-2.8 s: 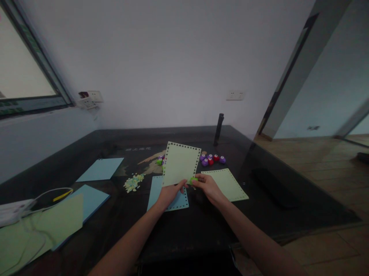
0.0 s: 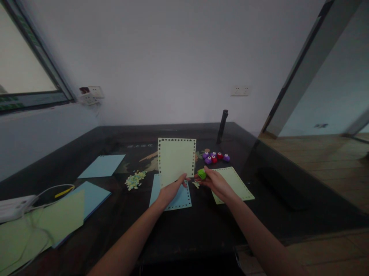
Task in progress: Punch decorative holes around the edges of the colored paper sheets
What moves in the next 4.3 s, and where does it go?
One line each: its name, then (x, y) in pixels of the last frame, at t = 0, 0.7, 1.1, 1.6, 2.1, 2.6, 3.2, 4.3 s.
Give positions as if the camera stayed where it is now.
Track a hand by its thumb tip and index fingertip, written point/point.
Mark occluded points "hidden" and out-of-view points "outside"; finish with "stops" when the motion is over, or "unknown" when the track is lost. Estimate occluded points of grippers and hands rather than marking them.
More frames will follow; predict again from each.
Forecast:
light green paper sheet with punched border: (176, 160) (177, 160) (177, 159) (178, 160) (178, 160) (179, 160) (180, 161) (198, 169)
small green craft punch: (202, 174) (206, 177) (207, 175) (207, 176) (200, 181) (214, 163) hidden hidden
left hand: (184, 175)/(185, 188) (185, 174)/(185, 189) (184, 174)/(186, 188) (184, 175)/(186, 188) (185, 174)/(186, 188) (185, 176)/(185, 190) (185, 177)/(186, 189) (192, 187)/(188, 194)
right hand: (203, 166)/(200, 174) (205, 165)/(204, 173) (207, 164)/(206, 171) (205, 166)/(205, 174) (197, 175)/(197, 178) (210, 156)/(210, 159) (218, 160)/(219, 158) (208, 160)/(210, 161)

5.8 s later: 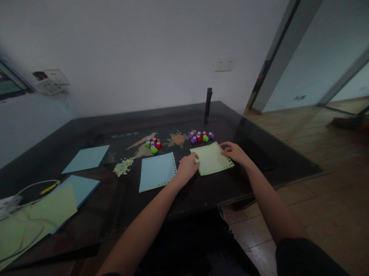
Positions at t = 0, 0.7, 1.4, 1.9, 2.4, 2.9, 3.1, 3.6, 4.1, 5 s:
left hand: (198, 164)/(199, 160) (197, 164)/(199, 160) (197, 163)/(199, 162) (195, 153)/(193, 146) (196, 155)/(194, 147) (197, 154)/(197, 145) (179, 152)/(183, 145) (145, 160)/(150, 157) (150, 168)/(149, 157) (150, 168)/(149, 158)
right hand: (221, 153)/(220, 147) (221, 154)/(220, 148) (221, 155)/(219, 149) (222, 150)/(221, 145) (221, 150)/(220, 145) (221, 147)/(220, 144) (217, 145)/(215, 142) (172, 153)/(169, 149) (167, 164)/(168, 153) (168, 164)/(169, 153)

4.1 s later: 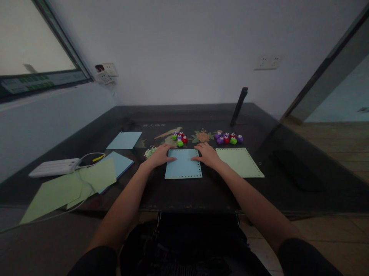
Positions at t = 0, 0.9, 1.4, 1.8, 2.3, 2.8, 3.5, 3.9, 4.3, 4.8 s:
light blue paper sheet with punched border: (183, 163) (183, 163) (183, 163) (184, 160) (192, 142) (193, 138) (209, 128) (220, 129) stops
small green craft punch: (180, 143) (180, 143) (180, 143) (180, 143) hidden hidden (180, 143) (180, 143) (180, 139) (194, 142)
left hand: (175, 158)/(176, 148) (176, 159)/(175, 149) (175, 159)/(174, 150) (175, 152)/(173, 148) (177, 145)/(178, 148) (178, 146)/(177, 151) (180, 141)/(180, 144) (185, 143)/(180, 142) (184, 141)/(180, 137) (200, 144)/(199, 139)
right hand: (192, 158)/(193, 148) (193, 159)/(195, 149) (195, 155)/(195, 151) (194, 153)/(194, 147) (197, 148)/(196, 144) (197, 150)/(195, 141) (210, 142)/(210, 137) (218, 144)/(220, 139) stops

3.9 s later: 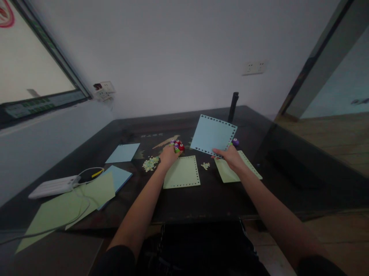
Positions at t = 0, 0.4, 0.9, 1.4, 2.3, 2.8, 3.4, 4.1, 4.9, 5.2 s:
small green craft punch: (177, 151) (177, 147) (191, 150) (193, 151) stops
left hand: (182, 152)/(177, 150) (180, 150)/(177, 146) (195, 151)/(194, 146) (196, 151)/(195, 148) stops

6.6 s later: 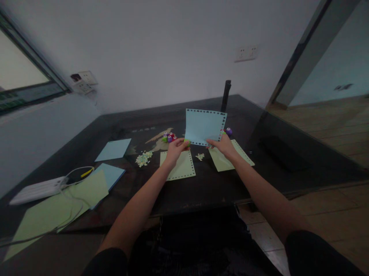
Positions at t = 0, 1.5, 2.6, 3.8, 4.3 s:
light blue paper sheet with punched border: (205, 127) (219, 141) (220, 140) (226, 137) (242, 132)
small green craft punch: (187, 142) (199, 153) (199, 152) (199, 150) (195, 145)
left hand: (189, 142)/(189, 141) (204, 153)/(204, 152) (203, 152)/(203, 150) (203, 155)/(201, 146) (198, 147)/(196, 143)
right hand: (206, 141)/(207, 138) (221, 154)/(222, 153) (221, 155)/(223, 151) (224, 151)/(227, 146) (238, 147)/(238, 145)

